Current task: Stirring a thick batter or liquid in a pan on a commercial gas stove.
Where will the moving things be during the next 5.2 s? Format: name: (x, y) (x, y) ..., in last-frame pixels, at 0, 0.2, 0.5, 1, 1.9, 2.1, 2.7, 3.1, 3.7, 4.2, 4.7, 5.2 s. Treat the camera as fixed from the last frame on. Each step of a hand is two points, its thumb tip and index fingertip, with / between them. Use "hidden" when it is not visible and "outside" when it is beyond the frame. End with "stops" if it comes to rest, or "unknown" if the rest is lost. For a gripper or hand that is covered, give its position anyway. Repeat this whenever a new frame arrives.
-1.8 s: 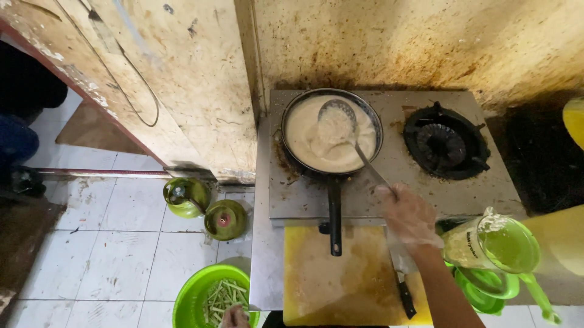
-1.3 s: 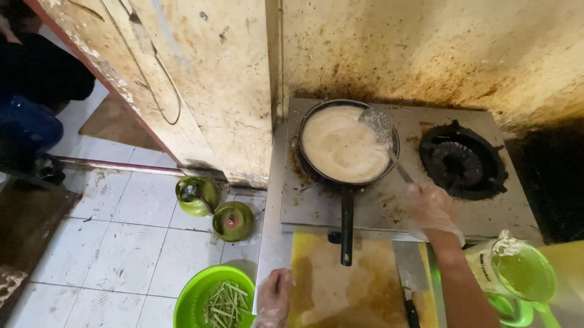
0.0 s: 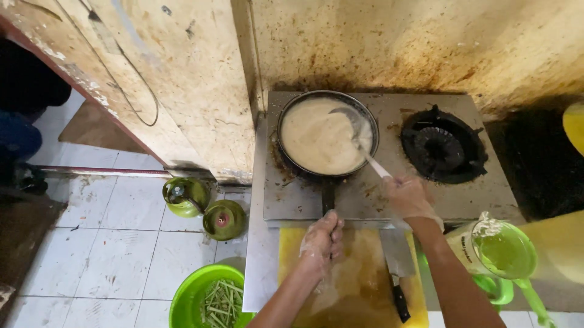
metal slotted skimmer spoon: (364, 153) (348, 165) (344, 159) (359, 141) (352, 157) (340, 164) (344, 153) (349, 139) (354, 121) (382, 133) (352, 171) (333, 171)
right hand: (390, 181)/(391, 189) (374, 192)/(388, 213) (372, 193)/(375, 205) (390, 178)/(394, 186) (377, 188)/(384, 201) (370, 194)/(379, 212) (373, 190)/(381, 197) (397, 166)/(398, 171) (400, 136)/(405, 136) (423, 159)/(432, 167) (392, 199)/(400, 219) (355, 207)/(360, 214)

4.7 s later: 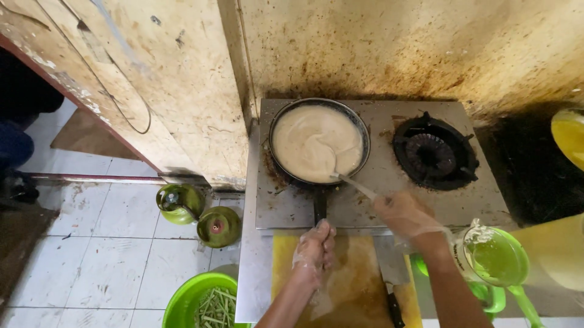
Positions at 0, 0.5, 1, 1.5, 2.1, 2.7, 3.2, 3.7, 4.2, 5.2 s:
metal slotted skimmer spoon: (341, 177) (323, 177) (331, 174) (365, 150) (331, 164) (340, 154) (364, 147) (331, 168) (345, 152) (357, 159)
right hand: (380, 204)/(390, 223) (345, 212)/(351, 219) (358, 212)/(364, 214) (394, 178)/(399, 186) (358, 197)/(363, 206) (366, 189)/(373, 195) (384, 173)/(395, 181) (356, 198)/(361, 211) (367, 187)/(371, 195) (380, 189)/(386, 197)

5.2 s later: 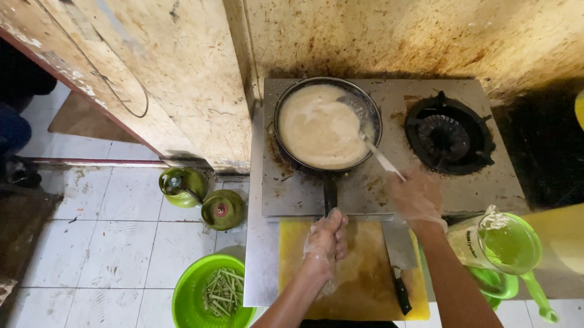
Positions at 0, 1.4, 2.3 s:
metal slotted skimmer spoon: (370, 144) (375, 135) (344, 158)
right hand: (393, 176)/(399, 184) (416, 171)/(404, 172) (371, 196)/(378, 207)

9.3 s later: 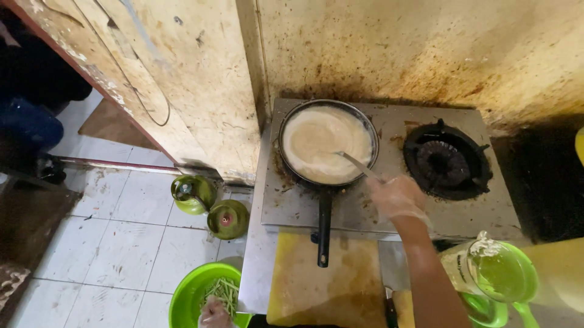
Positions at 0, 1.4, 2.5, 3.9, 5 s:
metal slotted skimmer spoon: (345, 155) (336, 155) (348, 167) (340, 158) (343, 153)
left hand: (210, 294)/(221, 301) (325, 216)/(333, 228) stops
right hand: (373, 181)/(389, 193) (366, 179)/(371, 185) (379, 195)/(396, 212) (367, 184)/(372, 190) (368, 179)/(374, 187)

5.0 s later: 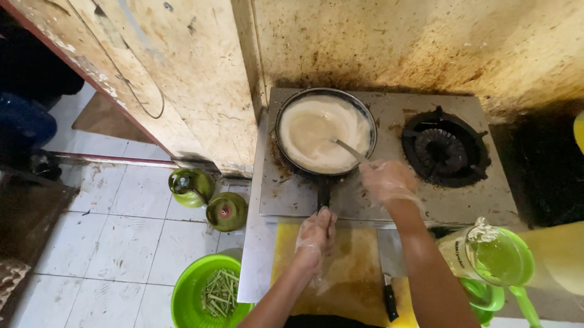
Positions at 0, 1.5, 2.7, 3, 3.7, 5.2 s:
metal slotted skimmer spoon: (340, 143) (352, 144) (340, 160) (348, 149) (372, 148) (359, 139)
left hand: (324, 208)/(332, 223) (323, 209)/(331, 222) (323, 210)/(331, 220) (323, 209)/(332, 222) (322, 211)/(331, 222) (322, 223)/(328, 241)
right hand: (366, 169)/(373, 177) (374, 181)/(383, 186) (364, 193)/(371, 205) (369, 186)/(371, 195) (386, 181)/(396, 191) (382, 189)/(393, 201)

